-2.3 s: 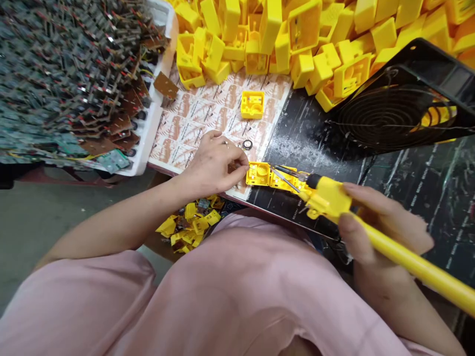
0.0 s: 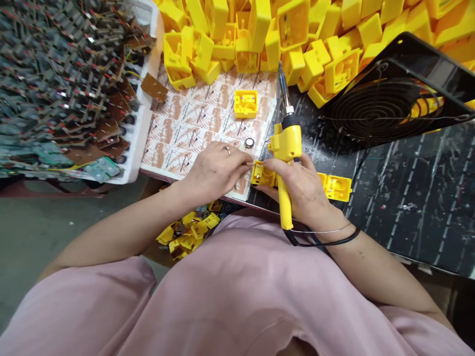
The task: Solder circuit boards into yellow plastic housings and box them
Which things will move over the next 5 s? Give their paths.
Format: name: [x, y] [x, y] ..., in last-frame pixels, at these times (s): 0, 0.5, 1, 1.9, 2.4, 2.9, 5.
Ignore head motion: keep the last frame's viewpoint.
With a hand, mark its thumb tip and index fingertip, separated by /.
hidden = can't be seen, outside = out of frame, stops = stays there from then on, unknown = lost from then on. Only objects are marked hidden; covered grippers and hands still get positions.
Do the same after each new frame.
yellow soldering gun: [286, 146] [298, 142] [328, 211] [328, 202] [319, 176] [311, 154] hidden
yellow plastic housing: [290, 176] [290, 176] [290, 176] [290, 176] [290, 176] [284, 174] [279, 176]
left hand: [246, 163]/[248, 163] [248, 167]/[249, 174] [249, 173]/[246, 178] [250, 173]/[246, 177] [211, 78]/[195, 45] unknown
right hand: [262, 180]/[258, 160] [266, 185]/[272, 165] [338, 229]/[347, 209] [334, 222]/[339, 220] unknown

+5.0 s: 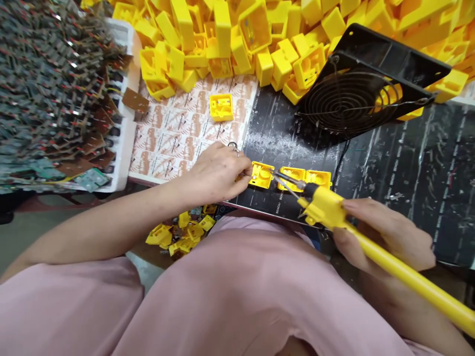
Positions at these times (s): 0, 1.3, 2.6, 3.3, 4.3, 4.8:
yellow soldering gun: hidden [310, 199] hidden [316, 162] [312, 159] [299, 144]
yellow plastic housing: [292, 179] [292, 179] [292, 179] [290, 179] [285, 180] [282, 185]
small circuit board: hidden hidden hidden hidden [55, 41] [254, 157]
left hand: [243, 174]/[241, 178] [248, 164]/[246, 168] [253, 162]/[246, 166] [198, 184]/[214, 180] [204, 141]/[219, 122] [232, 154]/[254, 152]

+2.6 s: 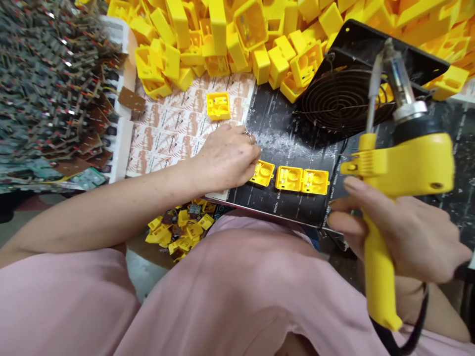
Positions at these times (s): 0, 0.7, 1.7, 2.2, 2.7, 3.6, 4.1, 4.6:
yellow soldering gun: hidden [313, 161] [309, 158] [295, 144] [336, 139] [310, 189] [300, 209] [313, 208]
yellow plastic housing: [289, 179] [288, 178] [282, 179] [279, 184] stops
yellow plastic housing: [218, 106] [218, 106] [218, 106] [218, 106] [218, 106] [218, 106] [258, 181] [258, 181]
small circuit board: hidden hidden [47, 40] [251, 156] [264, 159] stops
left hand: [250, 161]/[243, 165] [194, 184]/[211, 179] [200, 141]/[216, 121] [229, 153]/[251, 152] [242, 151]/[266, 139] [239, 172]/[240, 177] [247, 170]/[245, 174] [248, 169]/[244, 175]

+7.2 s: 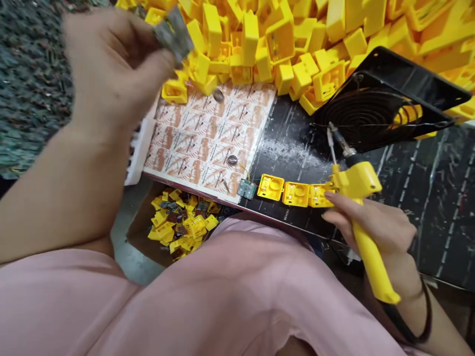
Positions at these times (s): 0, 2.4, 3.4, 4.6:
yellow soldering gun: [356, 184] [314, 227] [342, 223] [335, 218]
yellow plastic housing: [296, 194] [282, 184] stops
left hand: [201, 66]/[195, 72] [268, 179]/[259, 181] [267, 179]/[259, 182] [272, 171]/[267, 176]
right hand: [323, 211]/[326, 197] [318, 243]/[325, 250] [333, 243]/[355, 233] [336, 239]/[342, 242]

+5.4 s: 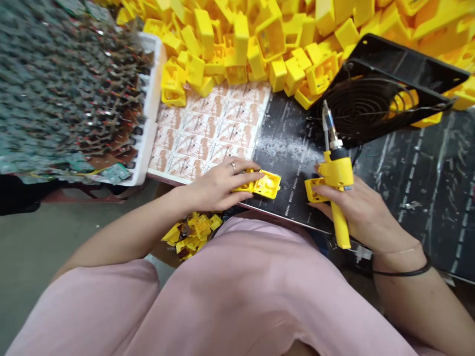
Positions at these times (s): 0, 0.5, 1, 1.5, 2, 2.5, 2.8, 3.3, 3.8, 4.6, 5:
yellow soldering gun: [337, 173] [313, 173] [321, 171] [340, 165] [326, 173] [320, 167] [348, 168] [353, 168] [339, 170] [334, 171] [323, 176]
yellow plastic housing: [315, 190] [288, 191] [293, 187] [301, 184] [292, 193] [282, 189] [277, 191] stops
yellow plastic housing: hidden hidden hidden [272, 157] [280, 167] stops
yellow plastic housing: hidden hidden hidden [253, 128] [253, 128] [256, 134] [278, 145] stops
yellow plastic housing: hidden hidden [252, 118] [288, 123] [288, 123] [288, 123] [288, 123] [276, 121] [275, 128] stops
yellow plastic housing: hidden hidden [220, 100] [220, 100] [220, 100] [220, 100] [220, 100] [220, 100] [220, 100] [246, 118] [258, 109]
left hand: [244, 199]/[253, 175] [191, 65]/[183, 45] [243, 141]/[251, 118] [266, 166]/[284, 141] [272, 179]/[288, 153] [254, 139]/[255, 122] [272, 132]/[275, 124] [280, 114]/[285, 115] [273, 118]/[277, 115] [261, 97]/[237, 101] [259, 108]/[262, 96]
right hand: [313, 201]/[312, 193] [287, 197]/[287, 188] [290, 195]/[289, 185] [298, 198]/[306, 181] [290, 203]/[295, 188] [285, 204]/[292, 186] [294, 202]/[305, 189] [301, 197]/[310, 184] [296, 199]/[303, 188] [296, 197]/[298, 186] [289, 209]/[292, 193]

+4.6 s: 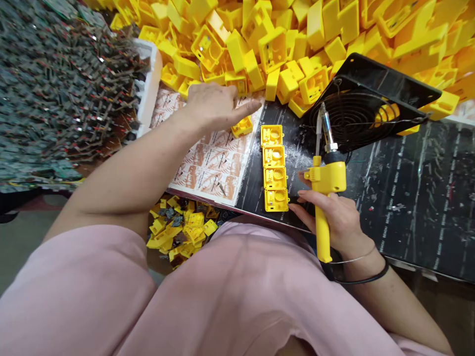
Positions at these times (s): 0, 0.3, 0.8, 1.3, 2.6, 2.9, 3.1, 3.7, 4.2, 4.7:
yellow soldering gun: [327, 178] [317, 183] [337, 180] [310, 188] [348, 196] [363, 203] [347, 220] [325, 233] [313, 231] [330, 231]
yellow plastic housing: [242, 126] [253, 117] [270, 110] stops
left hand: [257, 106]/[232, 109] [254, 116]/[257, 105] [172, 71]/[157, 56] [84, 4]/[87, 0] [232, 153]/[232, 155] [244, 171]/[242, 176] [256, 190]/[255, 196] [260, 192]/[258, 201] [257, 193]/[252, 205] [258, 192]/[252, 202]
right hand: [292, 203]/[294, 192] [285, 215]/[288, 200] [293, 206]/[301, 194] [284, 213]/[283, 206] [341, 215]/[373, 187] [390, 213]/[371, 187] [346, 234]/[386, 211] [323, 248]/[338, 247] [316, 250]/[329, 252] [326, 250]/[339, 253]

